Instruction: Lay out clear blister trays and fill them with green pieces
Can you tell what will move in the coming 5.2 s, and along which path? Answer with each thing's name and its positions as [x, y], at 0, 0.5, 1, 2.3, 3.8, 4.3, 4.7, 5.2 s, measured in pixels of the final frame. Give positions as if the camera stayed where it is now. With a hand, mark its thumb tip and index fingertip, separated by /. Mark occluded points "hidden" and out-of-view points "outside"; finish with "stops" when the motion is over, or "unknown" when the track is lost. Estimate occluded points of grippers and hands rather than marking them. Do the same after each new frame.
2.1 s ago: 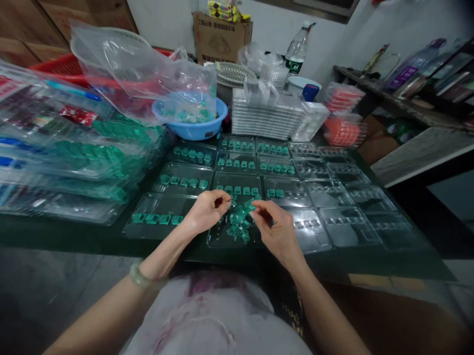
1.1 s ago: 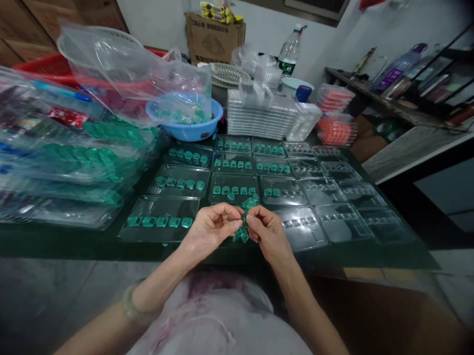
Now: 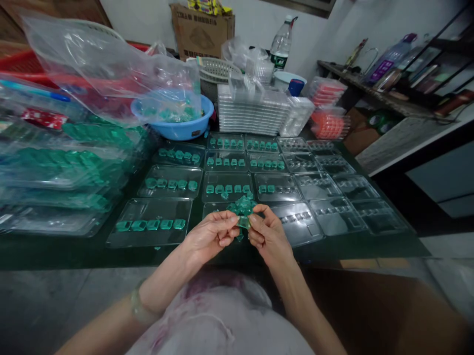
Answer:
translucent green plastic piece: [244, 222] [244, 222] [246, 216] [278, 188] [285, 185] [285, 186] [286, 183] [297, 179]
left hand: [240, 219]/[236, 222] [242, 219]/[237, 223] [242, 212]/[235, 212] [209, 206]/[207, 207] [276, 184]/[281, 182] [278, 187]/[287, 185] [281, 180]/[286, 181] [293, 180]/[298, 175]
right hand: [252, 216]/[256, 212] [247, 227]/[245, 222] [248, 226]/[248, 209] [283, 187]/[279, 184] [290, 188]/[286, 178] [290, 191]/[284, 184] [292, 190]/[286, 183] [300, 180]/[294, 184]

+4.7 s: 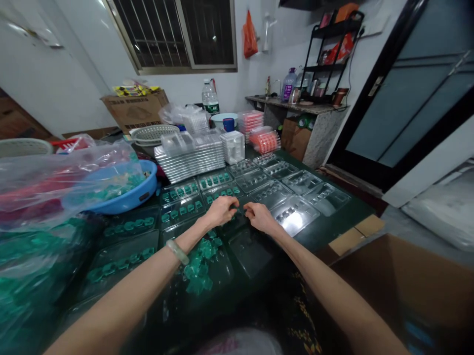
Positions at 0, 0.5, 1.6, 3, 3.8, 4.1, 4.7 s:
translucent green plastic piece: [241, 209] [236, 207] [228, 227] [236, 226] [241, 214] stops
left hand: [235, 209]/[240, 208] [233, 209]/[236, 203] [229, 235]/[233, 217] [231, 227]/[231, 222] [171, 253]/[176, 249] [178, 255]/[189, 248] [174, 264]/[187, 262]
right hand: [250, 213]/[243, 209] [238, 207]/[237, 212] [232, 232]/[232, 235] [243, 229]/[237, 224] [243, 215]/[241, 218] [243, 217]/[235, 208] [215, 250]/[212, 237]

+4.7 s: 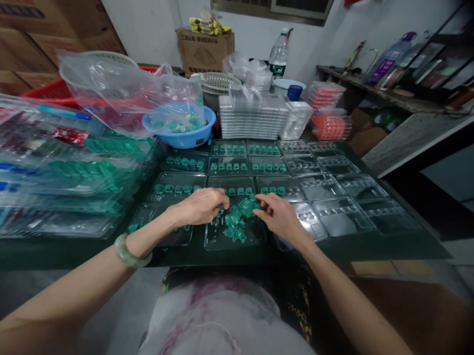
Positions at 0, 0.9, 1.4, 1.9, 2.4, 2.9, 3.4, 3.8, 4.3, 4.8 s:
translucent green plastic piece: [254, 200] [254, 197] [255, 204] [257, 205] [260, 206] [269, 211] [310, 183] [299, 184] [298, 186] [297, 188]
left hand: [220, 205]/[229, 208] [245, 206]/[251, 201] [255, 205]/[253, 206] [257, 207]/[254, 208] [255, 206]/[262, 205] [264, 209]/[268, 205] [255, 209]/[259, 207] [243, 208]/[245, 206] stops
right hand: [257, 209]/[256, 197] [261, 200]/[258, 196] [257, 208]/[251, 205] [259, 211]/[253, 204] [261, 212]/[257, 203] [274, 211]/[270, 207] [310, 188]/[306, 184] [300, 186]/[297, 183] [299, 186]/[296, 185] [302, 188]/[295, 188]

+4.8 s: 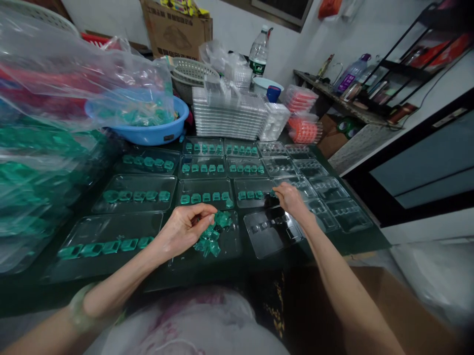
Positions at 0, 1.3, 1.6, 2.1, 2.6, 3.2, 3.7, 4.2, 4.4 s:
translucent green plastic piece: hidden hidden [228, 216] [226, 211] [217, 227] [222, 231] [225, 234] stops
left hand: [214, 217]/[217, 214] [220, 208]/[213, 221] [201, 223]/[197, 222] [211, 222]/[213, 219] [217, 228]/[222, 224] [221, 232]/[228, 227] [226, 226]/[227, 224] [234, 230]/[230, 233] [233, 229]/[232, 231]
right hand: [278, 192]/[272, 191] [227, 224]/[224, 212] [233, 216]/[229, 209] [233, 215]/[232, 209] [226, 229]/[221, 223] [228, 230]/[228, 227] [230, 233]/[230, 222] [234, 236]/[232, 226] [234, 237]/[231, 228]

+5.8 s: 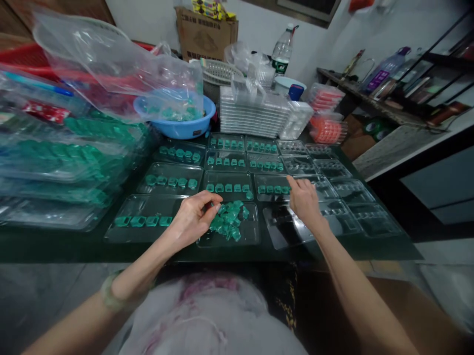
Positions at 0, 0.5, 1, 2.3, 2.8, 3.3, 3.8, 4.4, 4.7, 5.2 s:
translucent green plastic piece: hidden [235, 206] [240, 202] [243, 206] [244, 210] [245, 212] [247, 214] [268, 224] [291, 218] [273, 219]
left hand: [221, 205]/[224, 202] [224, 204]/[228, 202] [240, 203]/[240, 210] [242, 211]/[245, 205] [244, 214]/[244, 211] [245, 212]/[237, 222] [248, 209]/[247, 213] [266, 216]/[264, 229] [246, 207]/[248, 208] [232, 209]/[234, 208]
right hand: [290, 191]/[284, 181] [237, 205]/[241, 203] [245, 207]/[240, 198] [247, 208]/[248, 199] [250, 212]/[251, 201] [247, 215]/[251, 210] [251, 221]/[249, 210] [274, 228]/[272, 224] [294, 223]/[292, 215] [277, 223]/[270, 216]

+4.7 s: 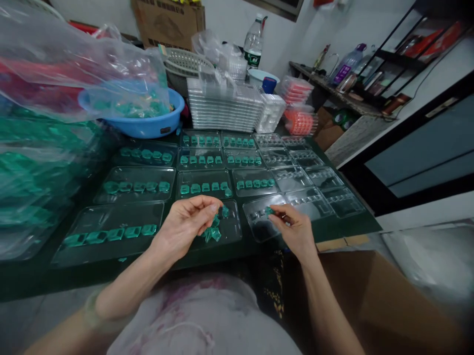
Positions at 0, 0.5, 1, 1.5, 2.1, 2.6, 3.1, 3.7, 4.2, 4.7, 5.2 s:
translucent green plastic piece: [269, 211] [253, 214] [249, 216] hidden hidden hidden hidden hidden hidden [253, 217] [253, 217]
translucent green plastic piece: [225, 211] [225, 211] [225, 211] [223, 211] [214, 206] [213, 212] [221, 219] [222, 218] [227, 223] [264, 214] [260, 216]
left hand: [220, 207]/[223, 207] [205, 210]/[208, 209] [203, 201]/[205, 200] [199, 204]/[202, 202] [211, 207]/[214, 211] [216, 206]/[213, 215] [220, 214]/[220, 221] [224, 213]/[223, 214] [227, 208]/[223, 220] [205, 205]/[203, 212] [204, 206]/[202, 212]
right hand: [272, 215]/[270, 208] [257, 217]/[250, 212] [255, 218]/[250, 218] [233, 215]/[225, 206] [224, 213]/[221, 202] [220, 219]/[218, 207] [226, 218]/[227, 206] [227, 222]/[224, 217] [234, 228]/[232, 222] [271, 215]/[268, 211] [262, 211]/[264, 212]

